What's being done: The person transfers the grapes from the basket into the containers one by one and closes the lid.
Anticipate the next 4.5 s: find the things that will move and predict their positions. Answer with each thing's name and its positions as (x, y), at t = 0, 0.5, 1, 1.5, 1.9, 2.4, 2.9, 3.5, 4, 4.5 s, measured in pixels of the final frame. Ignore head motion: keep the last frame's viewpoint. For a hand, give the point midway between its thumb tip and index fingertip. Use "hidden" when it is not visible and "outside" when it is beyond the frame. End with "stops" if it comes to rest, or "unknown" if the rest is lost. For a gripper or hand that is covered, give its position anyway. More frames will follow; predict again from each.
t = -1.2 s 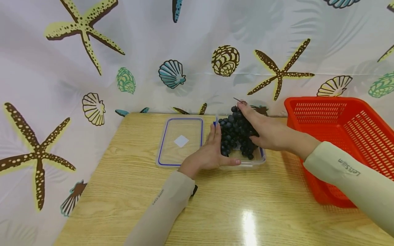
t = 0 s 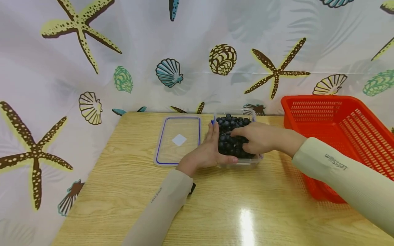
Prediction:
clear plastic lid with blue rim: (179, 140) (179, 140) (179, 140) (179, 140) (179, 140) (180, 140) (180, 140) (180, 129) (181, 119) (181, 110)
right hand: (222, 138) (217, 139) (226, 146) (224, 124) (192, 119) (176, 131) (177, 128) (181, 117) (184, 112) (194, 105)

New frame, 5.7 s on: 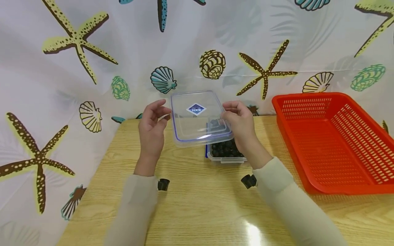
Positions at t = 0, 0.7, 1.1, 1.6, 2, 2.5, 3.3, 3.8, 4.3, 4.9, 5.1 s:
clear plastic lid with blue rim: (199, 116) (209, 115) (218, 121) (225, 129) (228, 133) stops
left hand: (159, 111) (176, 110) (187, 116) (196, 123) (200, 125) (201, 127) stops
right hand: (209, 111) (216, 113) (223, 116) (229, 124) (232, 126) (232, 129) (237, 129) (235, 129) stops

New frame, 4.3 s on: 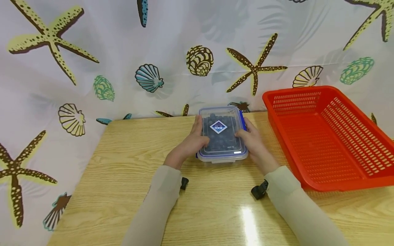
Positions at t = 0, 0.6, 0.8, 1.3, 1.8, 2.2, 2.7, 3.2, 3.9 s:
left hand: (192, 127) (192, 127) (192, 127) (192, 127) (193, 126) (197, 126) (204, 130) stops

